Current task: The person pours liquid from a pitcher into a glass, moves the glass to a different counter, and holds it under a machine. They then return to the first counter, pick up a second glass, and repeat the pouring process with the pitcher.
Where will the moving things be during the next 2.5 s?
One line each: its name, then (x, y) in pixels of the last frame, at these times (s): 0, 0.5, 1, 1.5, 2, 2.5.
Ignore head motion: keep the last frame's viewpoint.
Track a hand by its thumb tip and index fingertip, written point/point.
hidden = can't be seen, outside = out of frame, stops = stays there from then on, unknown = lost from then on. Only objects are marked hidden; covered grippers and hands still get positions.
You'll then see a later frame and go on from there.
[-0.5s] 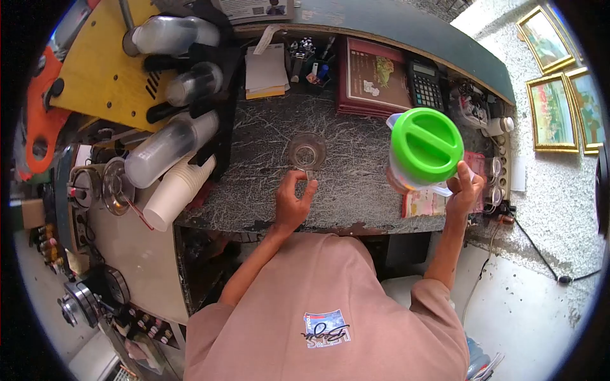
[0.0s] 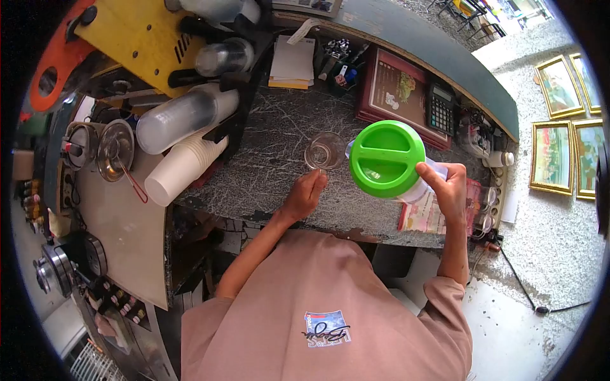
right hand: (418, 166)/(417, 175) (403, 161)/(409, 170) (406, 161)/(417, 172) (412, 162)/(426, 173) (411, 163)/(422, 170) (414, 169)/(423, 172)

